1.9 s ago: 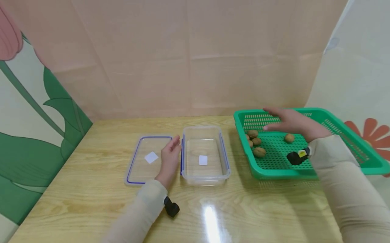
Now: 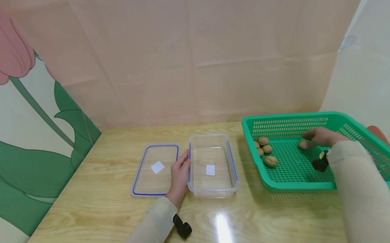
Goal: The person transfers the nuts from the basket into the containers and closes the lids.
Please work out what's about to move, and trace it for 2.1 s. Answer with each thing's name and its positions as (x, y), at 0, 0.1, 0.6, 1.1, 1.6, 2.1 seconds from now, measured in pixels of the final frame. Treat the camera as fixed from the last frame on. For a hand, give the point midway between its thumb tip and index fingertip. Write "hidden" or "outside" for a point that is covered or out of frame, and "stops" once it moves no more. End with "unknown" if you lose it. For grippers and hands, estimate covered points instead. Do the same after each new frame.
round brown walnut: (303, 144) (303, 144) (302, 143) (306, 138) (298, 131) (282, 121)
right hand: (309, 141) (309, 143) (308, 144) (310, 138) (302, 130) (287, 120)

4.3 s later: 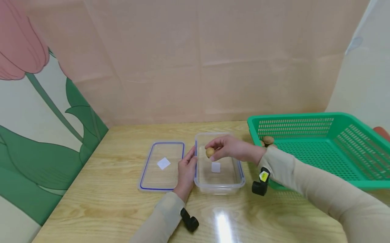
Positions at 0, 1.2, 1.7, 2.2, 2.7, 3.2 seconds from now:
round brown walnut: (210, 152) (202, 178) stops
right hand: (215, 154) (209, 181) (210, 180) (214, 165) (226, 143) (249, 132)

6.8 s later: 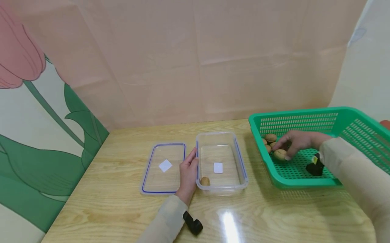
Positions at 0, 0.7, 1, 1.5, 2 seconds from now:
large brown walnut: (280, 155) (284, 141) (280, 133) (275, 123) (268, 117)
right hand: (288, 155) (290, 142) (285, 133) (282, 123) (275, 118)

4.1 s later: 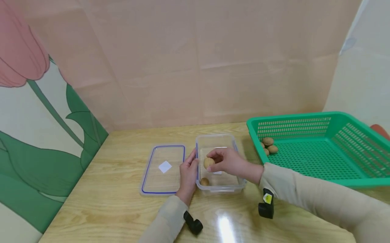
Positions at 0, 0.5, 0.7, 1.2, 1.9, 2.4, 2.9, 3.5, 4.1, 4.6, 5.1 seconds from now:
large brown walnut: (209, 163) (205, 176) (205, 177) (206, 174) (224, 182) stops
right hand: (214, 162) (209, 176) (209, 177) (209, 175) (213, 168) (221, 154) (242, 141) (266, 133) (276, 137) (277, 144) (277, 147)

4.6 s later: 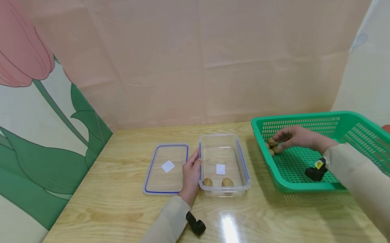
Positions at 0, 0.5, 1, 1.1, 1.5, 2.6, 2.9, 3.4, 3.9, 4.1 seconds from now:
small brown walnut: (278, 149) (278, 149) (278, 149) (278, 149) (281, 153) (281, 139) (280, 132) (278, 125) (272, 120) (268, 120)
right hand: (283, 144) (282, 148) (286, 150) (286, 151) (286, 155) (285, 140) (286, 133) (283, 126) (276, 121) (272, 121)

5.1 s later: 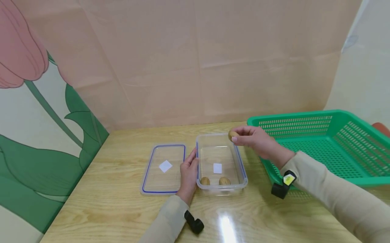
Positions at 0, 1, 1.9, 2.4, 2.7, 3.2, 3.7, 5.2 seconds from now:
small brown walnut: (233, 136) (212, 163) (206, 177) (212, 181) (215, 183) stops
right hand: (238, 138) (217, 165) (212, 178) (214, 174) (216, 170) (231, 149) (258, 123) (276, 135)

